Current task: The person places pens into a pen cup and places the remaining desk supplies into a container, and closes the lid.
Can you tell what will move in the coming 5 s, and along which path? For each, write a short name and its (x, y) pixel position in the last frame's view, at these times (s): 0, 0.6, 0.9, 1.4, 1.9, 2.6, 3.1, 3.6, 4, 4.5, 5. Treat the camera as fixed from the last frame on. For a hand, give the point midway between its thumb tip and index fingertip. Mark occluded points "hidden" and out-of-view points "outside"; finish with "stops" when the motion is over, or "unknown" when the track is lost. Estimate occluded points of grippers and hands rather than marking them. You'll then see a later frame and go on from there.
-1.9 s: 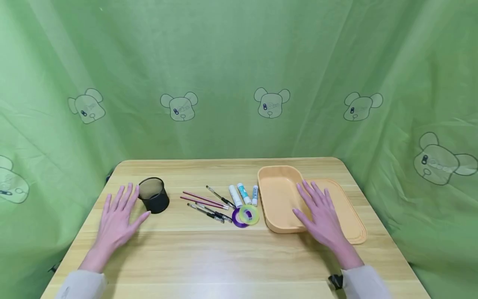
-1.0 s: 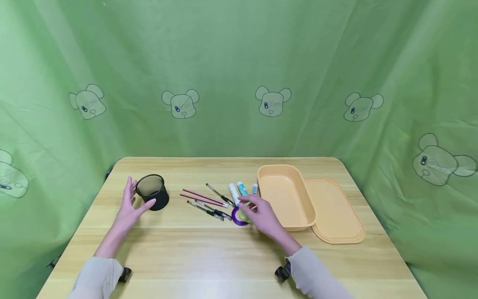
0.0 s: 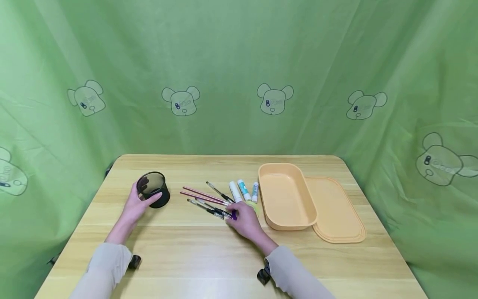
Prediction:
black mesh pen cup: (153, 189) (157, 191) (157, 191) (157, 191) (157, 191) (157, 191) (160, 194) (166, 196) (168, 197) stops
black and clear gel pen: (214, 208) (214, 208) (213, 209) (212, 206) (211, 202) (211, 187) (206, 184) (199, 183) (196, 185) (195, 190) (188, 191)
left hand: (166, 185) (169, 187) (170, 187) (169, 187) (169, 187) (170, 187) (174, 190) (179, 193) (180, 193) (183, 194) (184, 194)
right hand: (238, 213) (238, 214) (238, 213) (237, 210) (237, 207) (240, 195) (236, 190) (230, 187) (226, 185) (222, 183) (213, 181)

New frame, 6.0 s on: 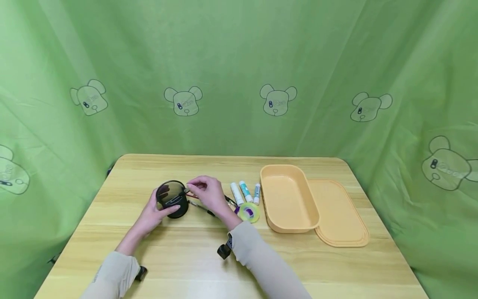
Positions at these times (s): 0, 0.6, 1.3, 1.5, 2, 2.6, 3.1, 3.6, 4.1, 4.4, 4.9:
right hand: (200, 184) (201, 185) (216, 189) (221, 194) (227, 209) (228, 215) (229, 217) (230, 215) (231, 208) (231, 204) (233, 199)

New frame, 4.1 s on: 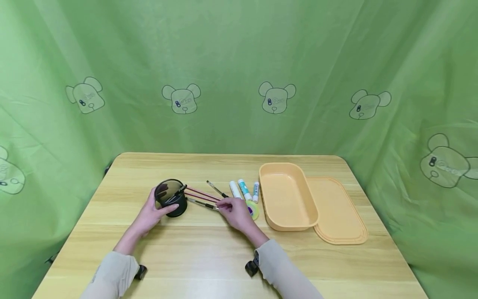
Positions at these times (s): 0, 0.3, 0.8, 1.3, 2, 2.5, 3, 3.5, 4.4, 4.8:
black and clear gel pen: (206, 205) (206, 203) (207, 201) (207, 198) (210, 189) (209, 185) (206, 183) (200, 183) (189, 190) (183, 193)
right hand: (230, 206) (230, 203) (232, 197) (234, 193) (240, 184) (242, 180) (240, 177) (231, 176) (214, 179) (208, 183)

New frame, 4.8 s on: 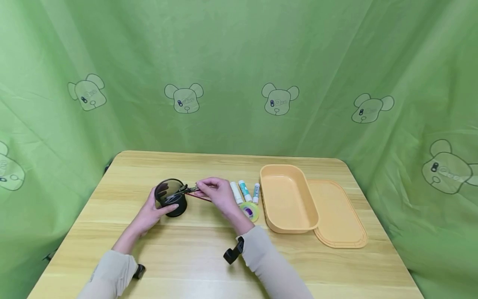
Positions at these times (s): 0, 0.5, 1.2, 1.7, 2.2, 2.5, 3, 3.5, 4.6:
right hand: (210, 183) (205, 186) (200, 190) (205, 187) (222, 182) (231, 188) (232, 194) (228, 203) (227, 210)

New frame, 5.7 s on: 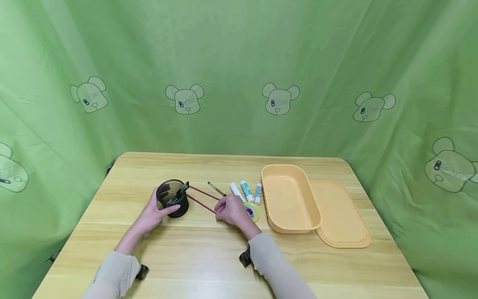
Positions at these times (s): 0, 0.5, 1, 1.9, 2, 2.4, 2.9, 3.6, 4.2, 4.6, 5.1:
red pencil with white eraser: (205, 206) (206, 204) (206, 202) (206, 191) (206, 191) (206, 186) (202, 182) (194, 189) (192, 193) (189, 201) (191, 198)
right hand: (228, 212) (229, 209) (229, 209) (232, 203) (232, 203) (233, 199) (230, 197) (226, 203) (225, 203) (224, 202) (223, 194)

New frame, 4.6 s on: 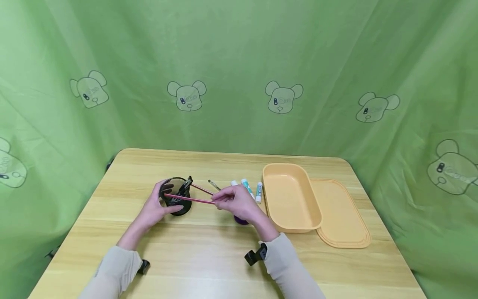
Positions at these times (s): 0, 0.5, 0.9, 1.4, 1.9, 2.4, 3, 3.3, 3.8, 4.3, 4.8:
right hand: (225, 201) (224, 193) (220, 186) (213, 185) (210, 183) (209, 183) (209, 185) (213, 186) (227, 187) (231, 192) (232, 196)

